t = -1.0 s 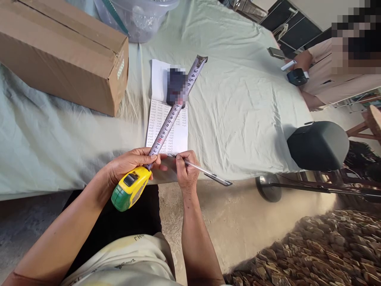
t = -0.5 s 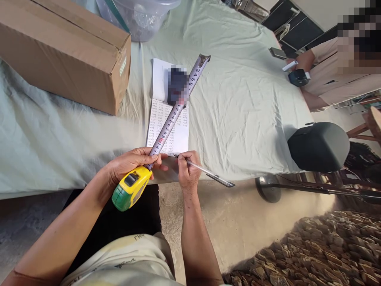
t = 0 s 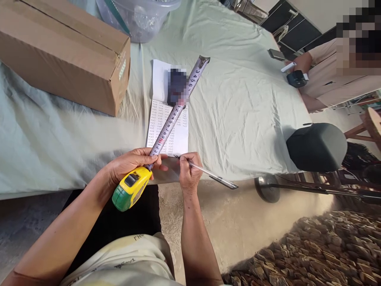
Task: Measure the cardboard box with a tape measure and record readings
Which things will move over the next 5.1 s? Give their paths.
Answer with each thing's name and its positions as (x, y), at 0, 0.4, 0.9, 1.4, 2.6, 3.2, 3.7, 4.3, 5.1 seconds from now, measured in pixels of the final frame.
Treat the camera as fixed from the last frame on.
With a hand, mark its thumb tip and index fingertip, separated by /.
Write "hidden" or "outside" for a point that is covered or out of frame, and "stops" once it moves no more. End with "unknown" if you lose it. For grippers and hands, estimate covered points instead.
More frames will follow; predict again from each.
yellow and green tape measure: (132, 188) (132, 187) (132, 188) (129, 191) hidden hidden hidden (58, 283) outside
clear ballpoint pen: (207, 172) (203, 170) (204, 170) (217, 172) hidden hidden (123, 272) (203, 132) (203, 128)
left hand: (161, 160)/(162, 161) (162, 161)/(162, 162) (161, 161)/(163, 161) (157, 164)/(158, 169) unknown
right hand: (184, 158)/(181, 163) (182, 156)/(179, 161) (182, 158)/(180, 163) (205, 157)/(198, 157) unknown

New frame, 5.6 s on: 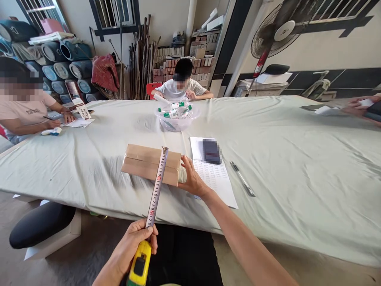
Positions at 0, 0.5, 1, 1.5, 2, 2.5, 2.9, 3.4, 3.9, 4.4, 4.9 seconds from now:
yellow and green tape measure: (141, 263) (142, 271) (125, 254) (96, 199) (96, 183) (116, 221) (144, 253) (143, 250) (155, 248) (189, 207) (189, 197)
brown cardboard box: (152, 164) (153, 169) (154, 165) (160, 172) (163, 170) (165, 168) (164, 163) (160, 159) (161, 149) stops
clear ballpoint pen: (242, 179) (242, 179) (242, 179) (242, 179) (242, 179) (242, 179) (242, 179) (242, 179) (242, 179) (250, 179) (261, 178)
left hand: (155, 225)/(155, 233) (156, 230)/(158, 238) (148, 223)/(147, 231) (119, 188)/(119, 192) (119, 178)/(119, 181) (140, 200)/(139, 206) (161, 217)/(161, 225) (157, 216)/(158, 222) (171, 216)/(171, 221) (205, 187)/(206, 187) (206, 181)/(211, 181)
right hand: (173, 183)/(184, 156) (174, 184)/(183, 158) (174, 188)/(182, 153) (181, 192)/(186, 157) unknown

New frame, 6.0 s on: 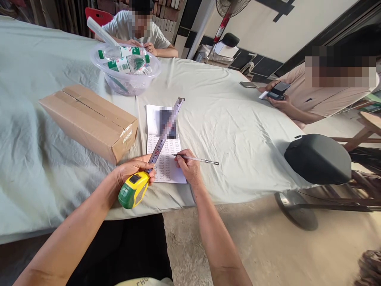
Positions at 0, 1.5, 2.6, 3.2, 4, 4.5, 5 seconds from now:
clear ballpoint pen: (196, 159) (195, 158) (197, 158) (198, 158) (196, 158) (206, 158) (205, 159)
right hand: (178, 156)/(178, 157) (177, 156)/(177, 158) (180, 155)/(179, 158) (180, 156)/(180, 159) (180, 156)/(179, 159) (188, 152)/(187, 154) (190, 149)/(188, 149)

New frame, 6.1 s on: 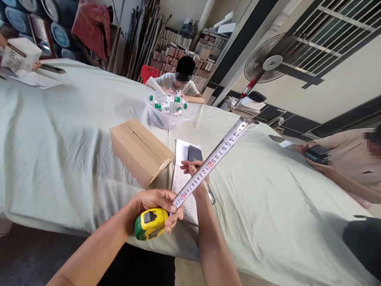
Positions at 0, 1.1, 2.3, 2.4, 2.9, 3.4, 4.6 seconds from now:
yellow and green tape measure: (151, 223) (154, 255) (125, 254) (117, 272) outside outside (60, 170)
brown cardboard box: (141, 153) (141, 153) (149, 154) (149, 154) (143, 161) (144, 161) (153, 169)
clear ballpoint pen: (206, 186) (179, 186) (168, 186) (167, 185) (170, 187) (172, 187) (189, 188)
left hand: (175, 210)/(180, 218) (168, 223)/(168, 229) (148, 211)/(149, 212) (144, 222)/(144, 226) (124, 243)/(124, 248) (137, 243)/(136, 247) (100, 168)/(104, 171)
right hand: (191, 166)/(188, 165) (166, 185)/(177, 162) (154, 186)/(181, 158) (151, 187)/(181, 157) (161, 184)/(181, 160) (162, 185)/(183, 159) (176, 188)/(181, 158)

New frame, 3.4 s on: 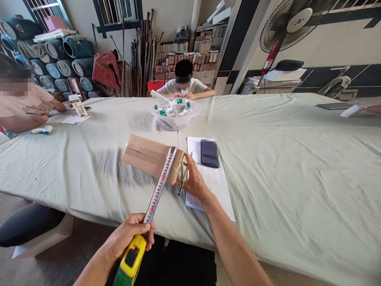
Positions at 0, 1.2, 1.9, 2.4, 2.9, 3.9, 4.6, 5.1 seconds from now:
yellow and green tape measure: (131, 261) (94, 171) (122, 217) (151, 230) (149, 237) (167, 222) stops
brown cardboard box: (152, 160) (160, 164) (166, 156) (173, 146) (166, 148) (154, 151) stops
clear ballpoint pen: (183, 180) (196, 177) (198, 173) (208, 169) (220, 179) (244, 199) stops
left hand: (153, 225)/(153, 228) (119, 168)/(122, 171) (144, 193)/(144, 197) (165, 198)/(166, 202) (164, 203)/(165, 206) (187, 199)/(194, 198) (185, 197)/(193, 195) (186, 197)/(194, 195)
right hand: (175, 180)/(187, 152) (183, 178)/(185, 152) (185, 170)/(188, 151) (197, 162)/(192, 155) unknown

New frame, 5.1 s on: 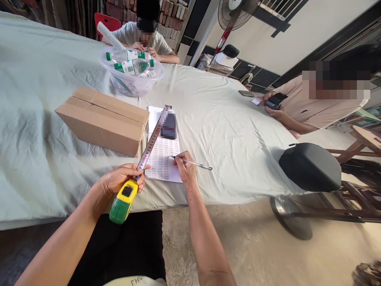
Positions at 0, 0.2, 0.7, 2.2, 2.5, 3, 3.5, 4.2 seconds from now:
yellow and green tape measure: (124, 201) (124, 200) (124, 201) (124, 201) (124, 201) (124, 201) (119, 205) (91, 239)
clear ballpoint pen: (192, 163) (193, 163) (193, 163) (194, 163) (195, 163) (194, 163) (203, 168) (148, 149)
left hand: (145, 173)/(153, 168) (145, 173)/(153, 168) (145, 173)/(152, 168) (145, 173)/(153, 167) (145, 173)/(152, 167) (144, 174)/(152, 167) (143, 175)/(148, 178) (119, 193)/(123, 198)
right hand: (178, 158)/(177, 161) (179, 158)/(178, 161) (180, 158)/(178, 163) (182, 158)/(179, 164) (183, 158)/(180, 163) (182, 158)/(179, 164) (195, 153)/(191, 153) (133, 152)/(146, 137)

